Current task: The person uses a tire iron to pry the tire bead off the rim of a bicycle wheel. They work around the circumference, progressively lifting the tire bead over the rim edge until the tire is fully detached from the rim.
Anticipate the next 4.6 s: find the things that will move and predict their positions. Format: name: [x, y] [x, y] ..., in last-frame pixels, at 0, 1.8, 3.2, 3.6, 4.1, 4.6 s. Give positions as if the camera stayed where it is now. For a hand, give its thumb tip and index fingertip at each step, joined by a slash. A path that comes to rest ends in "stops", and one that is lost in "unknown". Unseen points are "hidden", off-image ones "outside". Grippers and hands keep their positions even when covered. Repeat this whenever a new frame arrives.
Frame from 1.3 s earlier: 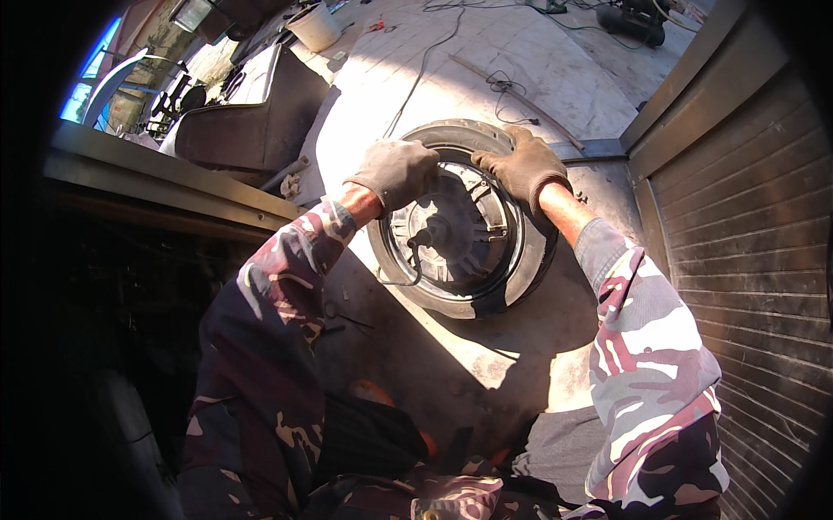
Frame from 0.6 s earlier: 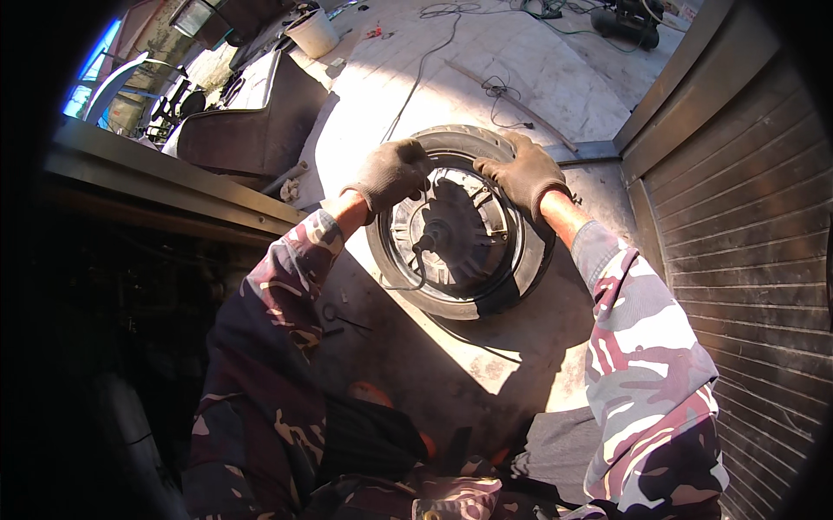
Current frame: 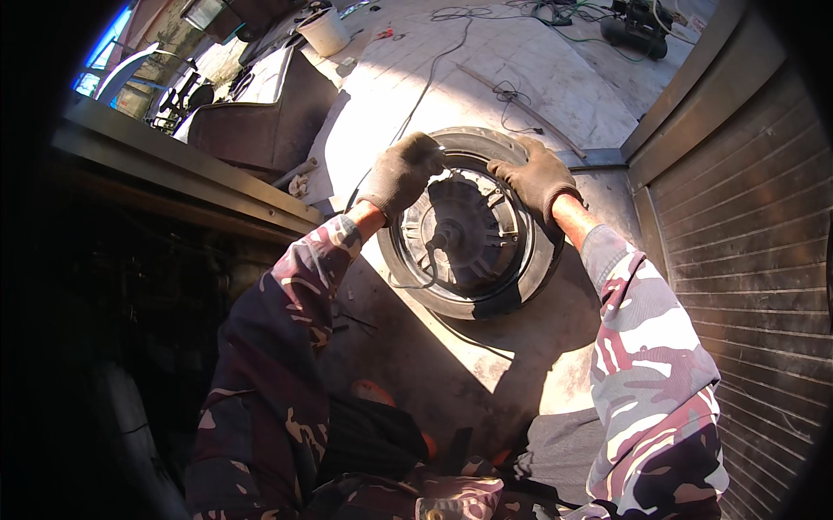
small metal hex key: [441, 173] [451, 174] [457, 171] [461, 172] [455, 169] [450, 166]
left hand: [437, 162]/[438, 155] [443, 175]/[440, 168] [448, 172]/[447, 163] [453, 174]/[463, 157] [447, 138]/[453, 155] [439, 159]/[430, 158]
right hand: [493, 166]/[523, 141] [491, 166]/[522, 141] [502, 179]/[545, 177] [500, 178]/[545, 177] [497, 173]/[541, 175] [495, 171]/[537, 176]

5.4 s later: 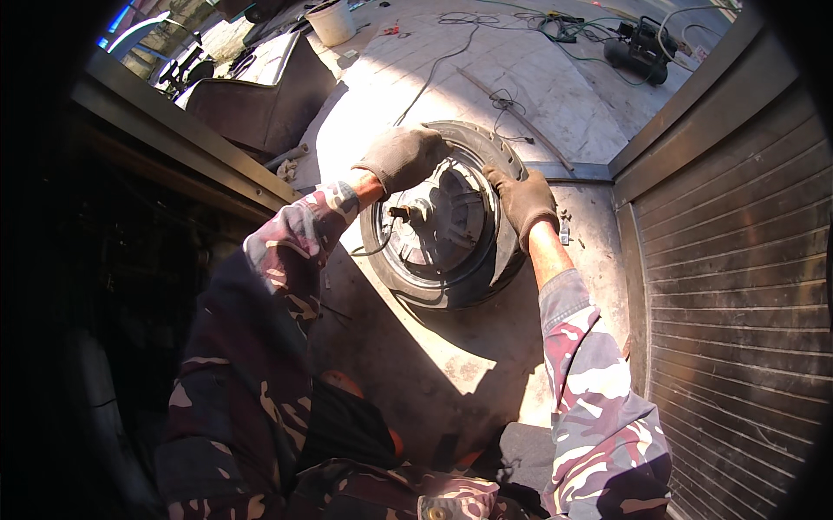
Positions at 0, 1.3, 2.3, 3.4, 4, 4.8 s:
left hand: [443, 151]/[438, 149] [440, 138]/[432, 156] [444, 165]/[448, 154] [439, 151]/[443, 154] [433, 136]/[432, 147] [442, 160]/[440, 155]

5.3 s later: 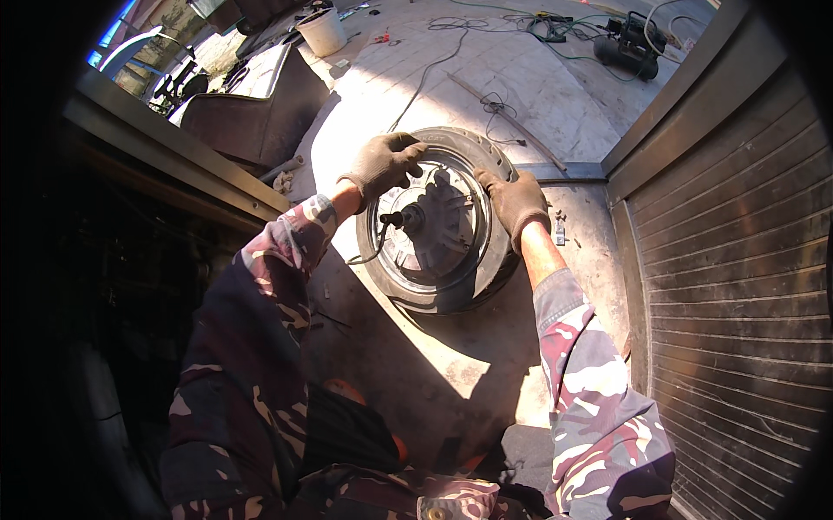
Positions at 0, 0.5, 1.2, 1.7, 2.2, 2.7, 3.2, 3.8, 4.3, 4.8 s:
small metal hex key: [433, 166] [433, 164] [446, 182] [455, 196] [455, 198] [456, 192] hidden hidden [458, 199] [455, 194]
left hand: [426, 147]/[421, 154] [424, 151]/[419, 174] [439, 181]/[432, 192] [445, 208]/[440, 205] [440, 213]/[438, 208] [448, 195]/[433, 196] [456, 201]/[437, 206] [458, 200]/[447, 200] [452, 214]/[457, 194] [455, 168]/[445, 194]
right hand: [478, 173]/[516, 182] [477, 172]/[515, 181] [483, 173]/[506, 152] stops

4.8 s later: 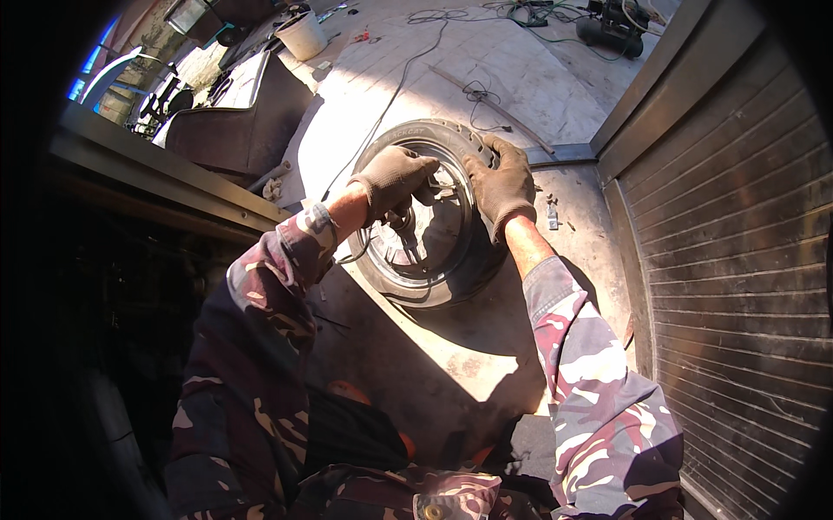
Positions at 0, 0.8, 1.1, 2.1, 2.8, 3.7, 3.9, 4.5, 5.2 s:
left hand: [438, 160]/[429, 187] [440, 190]/[426, 197] [448, 184]/[445, 183] [438, 168]/[450, 182] [442, 182]/[435, 205] [436, 176]/[424, 176] [437, 190]/[419, 181] [445, 201]/[437, 185] [436, 191]/[426, 179]

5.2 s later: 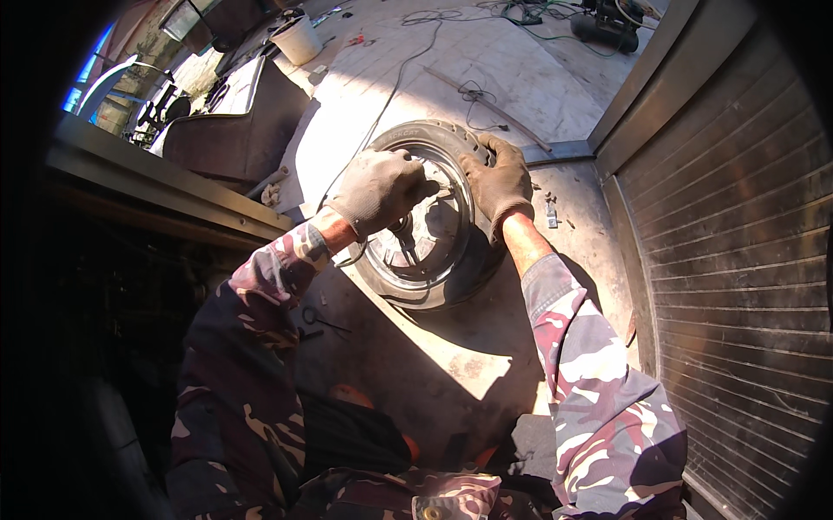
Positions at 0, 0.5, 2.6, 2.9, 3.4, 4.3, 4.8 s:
left hand: [432, 191]/[421, 179] [433, 207]/[437, 187] [432, 163]/[436, 172] [432, 191]/[426, 175] [437, 192]/[433, 186] [430, 188]/[428, 165] [430, 180]/[440, 182]

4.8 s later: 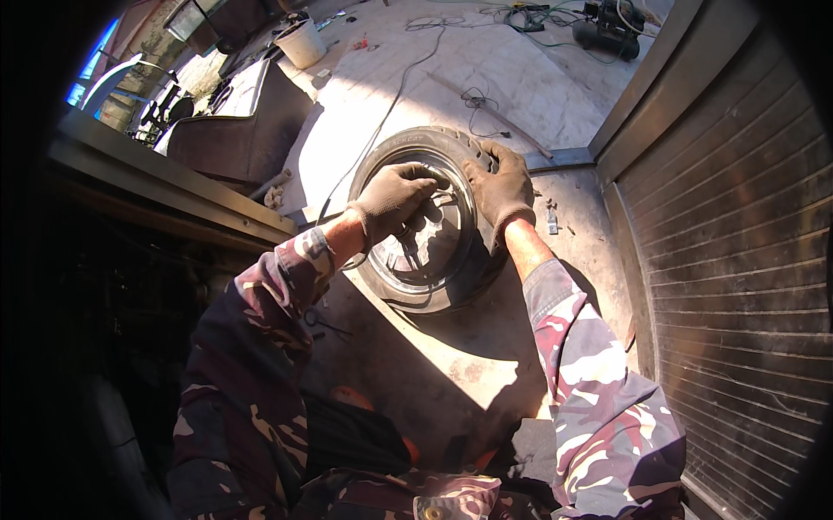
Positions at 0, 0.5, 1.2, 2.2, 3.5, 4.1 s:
left hand: [434, 185]/[443, 188] [426, 165]/[441, 165] [392, 186]/[409, 177] [385, 206]/[403, 194] [393, 207]/[404, 200] [406, 225]/[414, 211]
right hand: [467, 164]/[487, 150] [452, 190]/[448, 163] [453, 188]/[449, 171] [463, 197]/[461, 185] [554, 184]/[559, 180] [435, 165]/[435, 153]

